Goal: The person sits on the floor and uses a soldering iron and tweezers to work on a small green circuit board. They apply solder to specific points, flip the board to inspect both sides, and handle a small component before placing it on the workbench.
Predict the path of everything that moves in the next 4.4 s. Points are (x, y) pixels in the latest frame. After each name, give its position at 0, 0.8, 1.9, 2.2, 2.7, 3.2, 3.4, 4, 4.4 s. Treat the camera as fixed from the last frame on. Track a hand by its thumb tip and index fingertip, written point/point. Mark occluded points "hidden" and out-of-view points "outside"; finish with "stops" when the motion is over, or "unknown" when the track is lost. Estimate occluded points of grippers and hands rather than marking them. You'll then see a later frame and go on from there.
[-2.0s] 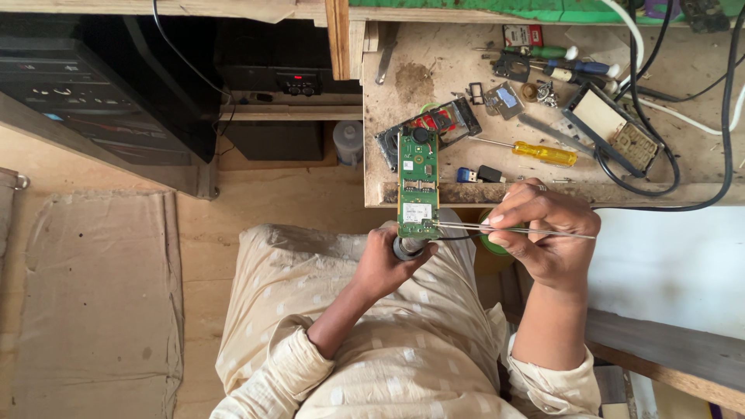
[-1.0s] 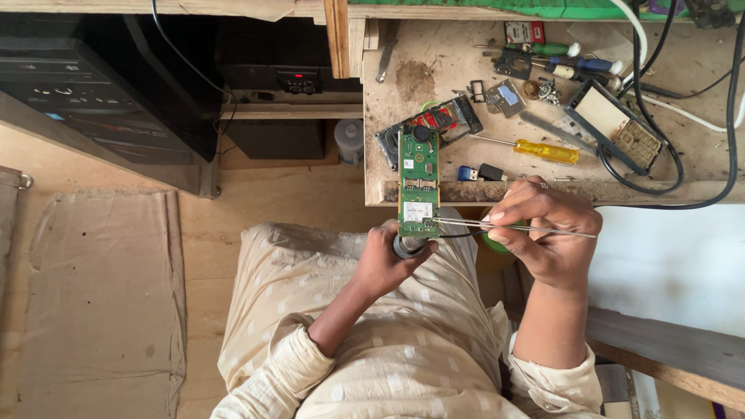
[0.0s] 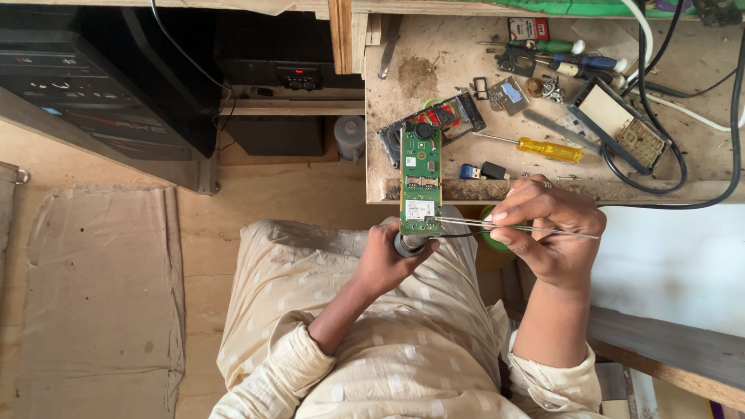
metal tweezers: (517, 227) (519, 228) (519, 229) (519, 229) (520, 229) (520, 228) (519, 229) (520, 229) (539, 299)
right hand: (494, 231)/(506, 221) (500, 233)/(508, 221) (495, 233)/(507, 222) (496, 235)/(507, 221) (496, 234)/(507, 223) (496, 233)/(508, 220) (495, 233)/(507, 222) (503, 232)/(513, 222) (538, 315)/(528, 288)

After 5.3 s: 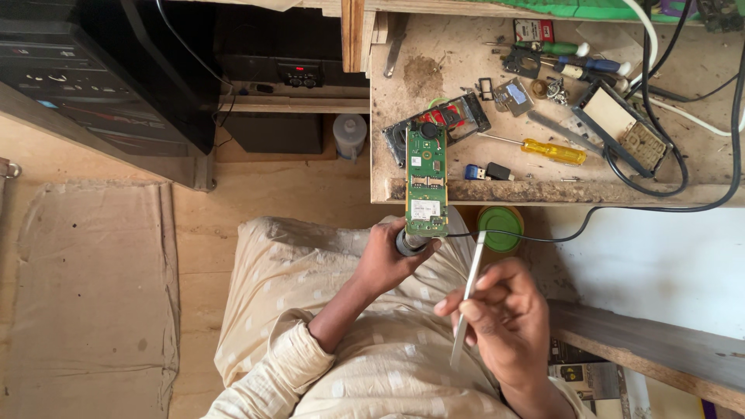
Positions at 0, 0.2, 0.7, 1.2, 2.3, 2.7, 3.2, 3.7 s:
metal tweezers: (468, 298) (455, 300) (454, 295) (456, 295) (486, 291) (501, 255) (490, 255) (510, 290)
black corded hot-air soldering tool: (411, 242) (411, 242) (413, 243) (413, 244) (410, 246) (386, 272) (345, 298) (354, 321)
tiny metal board component: (435, 220) (435, 220) (435, 220) (436, 220) (477, 219) (492, 188) (477, 186) hidden
left hand: (437, 245)/(429, 231) (437, 247)/(431, 232) (438, 248)/(430, 233) (437, 249)/(429, 236) (437, 250)/(430, 237) (420, 277)/(402, 273) (393, 297)/(372, 295) (422, 344)/(398, 330)
right hand: (471, 301)/(484, 283) (458, 298)/(470, 286) (456, 283)/(461, 274) (459, 280)/(463, 272) (491, 283)/(497, 273) (498, 244)/(507, 238) (487, 244)/(496, 242) (487, 292)/(480, 278)

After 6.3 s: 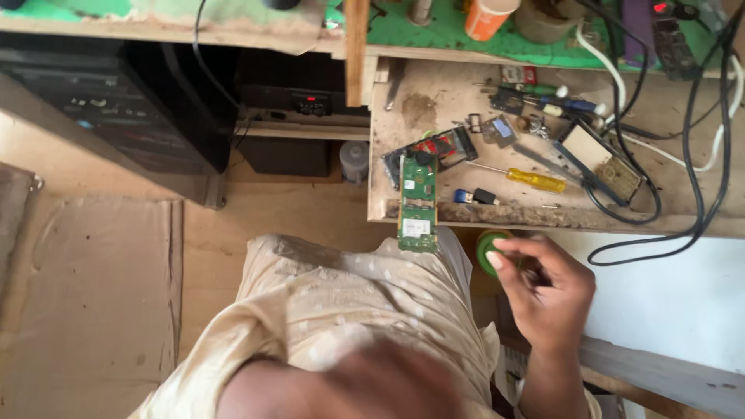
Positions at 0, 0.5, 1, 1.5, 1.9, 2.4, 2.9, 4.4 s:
green circuit board: (418, 201) (417, 200) (413, 203) (423, 209) (425, 233) (426, 231) (427, 207) (366, 207)
metal tweezers: (520, 261) (497, 168) (447, 173) (479, 163) (494, 197) (496, 199) hidden (478, 141)
left hand: outside (424, 175)/(396, 147) (414, 179)/(397, 145) (419, 192)/(413, 162) (416, 215)/(412, 195) (411, 211)/(413, 195) (427, 223)/(409, 166) (341, 239)/(336, 165)
right hand: (495, 255)/(504, 245) (482, 171)/(488, 159) (428, 175)/(443, 163) (439, 180)/(452, 133) (445, 205)/(449, 179) (445, 202)/(448, 177) (438, 178)/(448, 155) (471, 152)/(475, 129)

